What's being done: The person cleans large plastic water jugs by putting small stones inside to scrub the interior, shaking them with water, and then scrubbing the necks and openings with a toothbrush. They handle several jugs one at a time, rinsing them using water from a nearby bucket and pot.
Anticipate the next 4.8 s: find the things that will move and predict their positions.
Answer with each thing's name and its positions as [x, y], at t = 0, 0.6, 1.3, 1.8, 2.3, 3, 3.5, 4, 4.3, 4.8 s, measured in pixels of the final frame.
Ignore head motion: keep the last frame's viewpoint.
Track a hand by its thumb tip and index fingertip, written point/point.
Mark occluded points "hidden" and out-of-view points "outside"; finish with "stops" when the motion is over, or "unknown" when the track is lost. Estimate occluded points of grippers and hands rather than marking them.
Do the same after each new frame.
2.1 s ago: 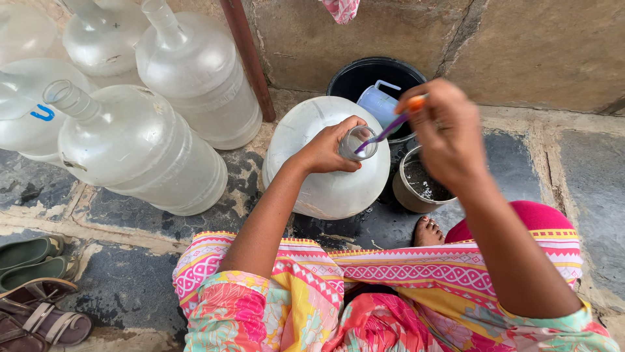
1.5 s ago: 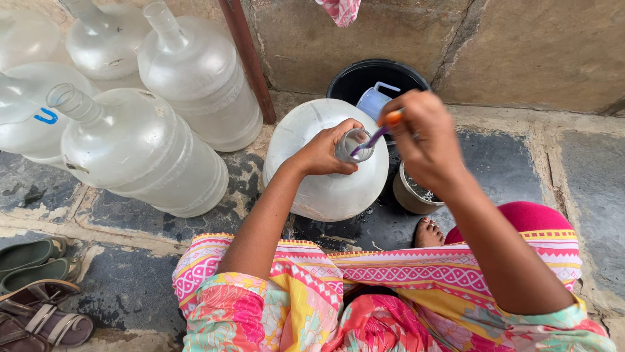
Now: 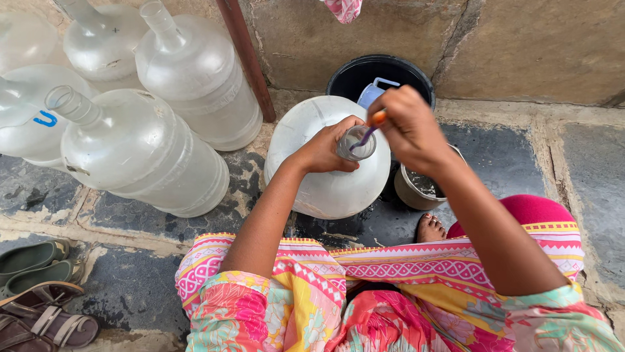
purple toothbrush: [369, 133] [366, 138] [377, 140] [368, 137] [360, 135] [353, 147] [350, 152] [352, 144] stops
left hand: [357, 171]/[365, 132] [357, 173]/[368, 129] [356, 174]/[367, 136] [357, 176]/[365, 137] [352, 177]/[367, 131] [367, 169]/[353, 130] [347, 180]/[343, 147] [338, 181]/[346, 135] [337, 179]/[347, 130] [335, 176]/[345, 134]
right hand: [375, 116]/[376, 124] [373, 127]/[372, 131] [388, 127]/[389, 131] [358, 146]/[355, 141] [369, 111]/[364, 125] [353, 128]/[354, 134] [348, 137]/[352, 140] [352, 123]/[354, 130] [348, 127]/[349, 133] [352, 124]/[352, 131]

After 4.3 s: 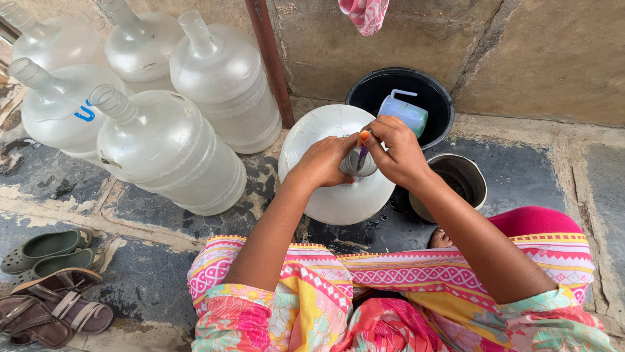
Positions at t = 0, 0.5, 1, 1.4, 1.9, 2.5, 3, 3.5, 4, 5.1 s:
purple toothbrush: [363, 154] [363, 150] [365, 150] [377, 148] [381, 148] [378, 151] [369, 150] [361, 148] [356, 158] [359, 147]
left hand: [351, 186]/[363, 139] [349, 183]/[360, 142] [347, 181]/[359, 144] [347, 182]/[358, 144] [347, 182]/[359, 143] [347, 183]/[358, 144] [346, 185]/[358, 142] [346, 186]/[357, 144] [345, 185]/[353, 154] [342, 184]/[352, 141]
right hand: [363, 136]/[364, 141] [368, 133]/[367, 139] [370, 134]/[371, 137] [390, 129]/[390, 139] [396, 129]/[389, 136] [396, 134]/[387, 141] [358, 161]/[354, 156] [369, 127]/[359, 139] [346, 140]/[353, 149] [366, 125]/[361, 137]

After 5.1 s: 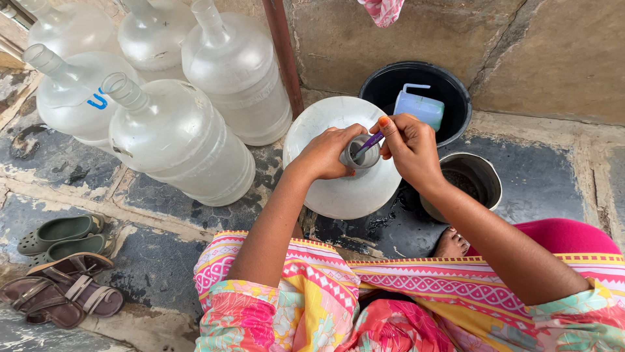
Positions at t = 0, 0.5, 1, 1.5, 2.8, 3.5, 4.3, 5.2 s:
purple toothbrush: [372, 142] [370, 141] [370, 133] [371, 137] [376, 135] [367, 162] [367, 151] [363, 154]
left hand: [352, 179]/[365, 136] [358, 174]/[362, 133] [364, 159]/[358, 118] [358, 174]/[367, 129] [373, 167]/[366, 122] [354, 187]/[367, 152] [356, 182]/[373, 143] [356, 181]/[373, 142]
right hand: [381, 120]/[375, 132] [377, 123]/[373, 133] [380, 118]/[373, 124] [378, 119]/[373, 124] [388, 117]/[377, 125] [369, 148]/[366, 145] [373, 136]/[372, 140] [371, 140]/[365, 140]

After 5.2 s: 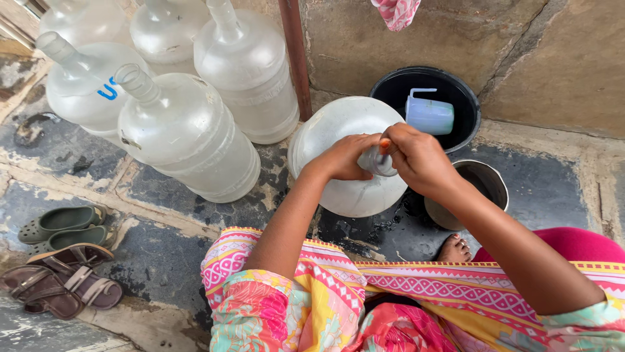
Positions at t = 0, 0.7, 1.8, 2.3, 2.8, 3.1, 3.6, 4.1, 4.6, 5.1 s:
purple toothbrush: [382, 154] hidden [385, 142] [389, 140] [386, 142] [385, 142] [389, 141] [384, 144] [384, 148] [381, 150]
left hand: [369, 181]/[388, 142] [388, 160]/[380, 122] [367, 172]/[374, 133] [368, 170]/[378, 133] [380, 169]/[374, 126] [365, 172]/[373, 125] [369, 180]/[379, 126] [371, 171]/[378, 128] [370, 173]/[379, 130] [374, 170]/[374, 132]
right hand: [391, 140]/[385, 139] [391, 144]/[391, 142] [396, 133]/[395, 126] [395, 124]/[395, 122] [392, 127]/[397, 127] [394, 127]/[394, 125] [390, 120]/[396, 125] [387, 124]/[388, 127] [385, 130]/[387, 132] [385, 134]/[390, 137]

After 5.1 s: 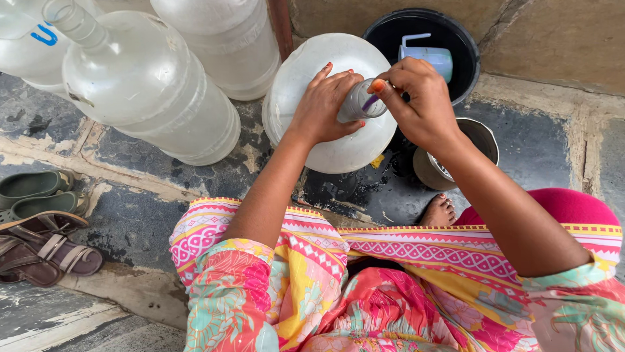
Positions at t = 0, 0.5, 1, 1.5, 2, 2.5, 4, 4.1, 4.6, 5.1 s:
purple toothbrush: [371, 101] [370, 104] [380, 97] [399, 90] [372, 104] [421, 80] [372, 101] [366, 104] [370, 102] [375, 99]
left hand: [362, 125]/[363, 81] [358, 131]/[365, 91] [360, 131]/[368, 92] [359, 131]/[370, 89] [361, 129]/[370, 88] [373, 127]/[376, 85] [354, 131]/[368, 82] [346, 133]/[363, 84] [340, 135]/[365, 88] [340, 124]/[367, 88]
right hand: [377, 81]/[381, 85] [382, 85]/[385, 88] [393, 76]/[393, 82] [415, 66]/[413, 73] [373, 93]/[378, 88] [458, 45]/[450, 56] [375, 87]/[380, 84] [371, 98]/[375, 90] [362, 108]/[365, 96] [378, 76]/[378, 73]

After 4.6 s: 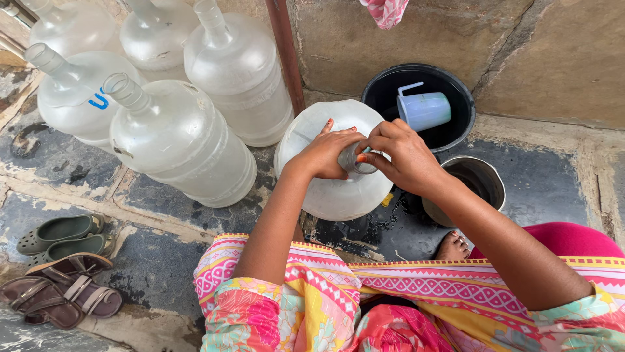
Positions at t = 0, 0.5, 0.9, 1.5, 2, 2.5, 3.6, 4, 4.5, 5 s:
purple toothbrush: [366, 154] [369, 151] [385, 143] [370, 150] [372, 152] [375, 154] [379, 151] [381, 150] [393, 140] [389, 146]
right hand: [360, 159]/[362, 149] [370, 133]/[370, 130] [397, 127]/[396, 128] [375, 145]/[375, 142] [378, 145]/[381, 141] [382, 143]/[385, 141] [361, 152]/[363, 148] [391, 134]/[393, 140] [414, 114]/[412, 124] [411, 126]/[409, 131]

